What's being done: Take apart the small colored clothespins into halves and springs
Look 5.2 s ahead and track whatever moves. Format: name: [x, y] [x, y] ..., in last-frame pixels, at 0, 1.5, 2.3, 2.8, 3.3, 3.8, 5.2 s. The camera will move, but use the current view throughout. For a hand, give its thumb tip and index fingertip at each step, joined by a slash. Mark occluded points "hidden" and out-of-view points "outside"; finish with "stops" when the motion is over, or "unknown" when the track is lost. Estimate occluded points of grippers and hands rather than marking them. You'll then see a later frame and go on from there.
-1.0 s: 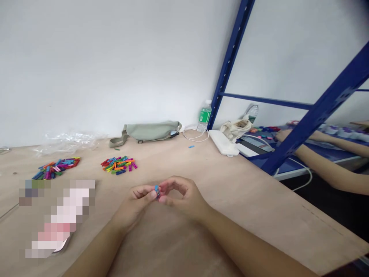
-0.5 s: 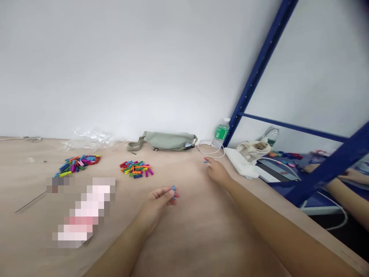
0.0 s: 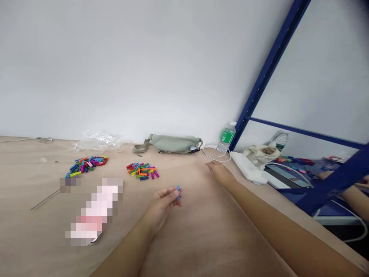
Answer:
light blue clothespin half: [179, 193] [190, 210] [187, 200] stops
left hand: [178, 191]/[181, 191] [195, 207]/[199, 206] [189, 202]/[191, 197] [190, 208]/[190, 202] [188, 203]/[188, 200] [187, 203]/[187, 199] [188, 205]/[189, 206]
right hand: [204, 165]/[203, 161] [195, 202]/[192, 200] [192, 201]/[188, 204] [191, 204]/[189, 209] [191, 203]/[191, 209] [190, 204]/[191, 210] [191, 209]/[192, 213]

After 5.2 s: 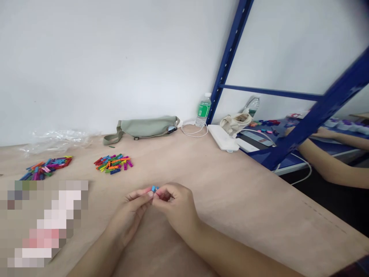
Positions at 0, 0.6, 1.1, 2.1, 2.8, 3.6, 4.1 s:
light blue clothespin half: [153, 189] [154, 191] [157, 197] [153, 193] [151, 191] [145, 172] hidden
light blue clothespin half: [155, 189] [155, 190] [157, 196] [153, 192] [151, 191] [145, 171] hidden
left hand: [153, 192]/[154, 193] [152, 194]/[153, 191] [153, 200]/[154, 197] [152, 196]/[157, 194] [151, 194]/[156, 192] [131, 178]/[131, 170] [114, 177]/[117, 169]
right hand: [158, 195]/[159, 199] [158, 195]/[160, 196] [161, 199]/[157, 199] [161, 194]/[159, 198] [158, 192]/[160, 199] [147, 172]/[149, 177] unknown

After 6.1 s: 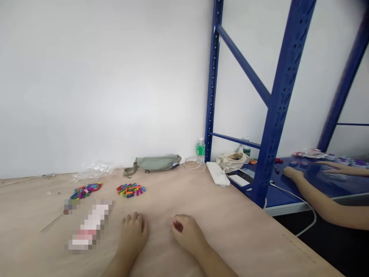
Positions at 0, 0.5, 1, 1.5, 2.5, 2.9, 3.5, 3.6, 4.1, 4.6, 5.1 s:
magenta clothespin half: hidden hidden hidden [154, 201] [155, 205] [156, 208] [156, 208] [156, 209] [154, 214] [158, 210] [158, 218]
right hand: [175, 225]/[176, 230] [178, 225]/[177, 230] [176, 226]/[176, 231] [168, 223]/[167, 223] [156, 209]/[158, 208] [157, 213]/[163, 221] [155, 214]/[159, 222] [154, 215]/[158, 222] [154, 218]/[158, 226] [158, 215]/[165, 221] [157, 210]/[157, 202]

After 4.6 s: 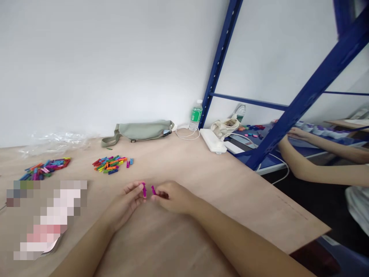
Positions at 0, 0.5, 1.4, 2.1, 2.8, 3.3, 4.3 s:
magenta clothespin half: [144, 191] [148, 193] [150, 201] [145, 192] [150, 190] [152, 199] [181, 150]
magenta clothespin half: [153, 191] [155, 201] [155, 201] [155, 201] [155, 201] [155, 201] [184, 149]
small metal spring: hidden hidden [153, 195] [196, 163] [195, 168] stops
left hand: [143, 186]/[146, 182] [146, 189]/[149, 187] [149, 195]/[152, 194] [143, 186]/[144, 184] [147, 188]/[148, 186] [135, 180]/[135, 178] [135, 179]/[137, 177]
right hand: [154, 197]/[163, 202] [152, 192]/[152, 180] [154, 199]/[156, 189] [196, 166]/[196, 161] [151, 195]/[149, 191] [155, 201]/[149, 202] [134, 162]/[126, 155]

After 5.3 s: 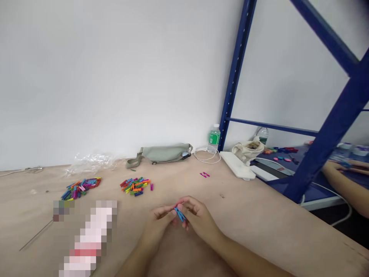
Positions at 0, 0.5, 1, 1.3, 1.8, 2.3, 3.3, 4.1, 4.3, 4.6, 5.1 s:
light blue clothespin half: [180, 215] [178, 211] [179, 213] [179, 216] [177, 226] [176, 232] [167, 211] [177, 222] [174, 222] [177, 224] [177, 231]
light blue clothespin half: [182, 215] [179, 211] [181, 213] [181, 216] [179, 224] [179, 229] hidden [201, 181] stops
left hand: [175, 210]/[179, 206] [178, 212]/[179, 208] [178, 214]/[182, 211] [178, 215]/[181, 218] [175, 220]/[178, 222] [175, 224]/[177, 225] [165, 205]/[167, 202] [174, 215]/[178, 215] [173, 214]/[176, 216] [175, 216]/[176, 218] [176, 222]/[176, 224]
right hand: [180, 204]/[178, 205] [182, 216]/[180, 205] [181, 220]/[187, 227] [180, 222]/[189, 233] [179, 232]/[184, 240] [181, 237]/[178, 239] [194, 178]/[194, 173] [180, 218]/[181, 232] [181, 219]/[181, 235] [182, 222]/[180, 233] [181, 229]/[181, 239]

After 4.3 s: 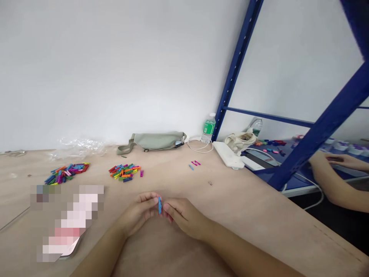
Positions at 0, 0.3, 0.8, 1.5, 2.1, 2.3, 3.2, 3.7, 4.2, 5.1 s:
light blue clothespin half: [160, 206] [162, 208] [163, 214] [163, 215] [164, 216] [165, 217] [160, 205] [159, 205] [159, 205] [160, 202]
small metal spring: hidden hidden hidden [165, 210] [166, 211] [166, 211] [172, 191] [173, 192] [196, 179] [210, 185]
left hand: [159, 199]/[163, 201] [161, 201]/[163, 203] [162, 206]/[162, 208] [165, 204]/[165, 208] [166, 206]/[165, 209] [166, 206]/[166, 208] [158, 197]/[159, 196] [158, 197]/[159, 196] [158, 198]/[159, 196] [158, 194]/[160, 195]
right hand: [166, 204]/[166, 218] [167, 207]/[165, 216] [166, 212]/[166, 222] [168, 215]/[168, 219] [167, 219]/[170, 220] [168, 217]/[172, 219] [175, 188]/[175, 185] [174, 193]/[176, 190] [197, 181]/[195, 179] [164, 207]/[157, 199]

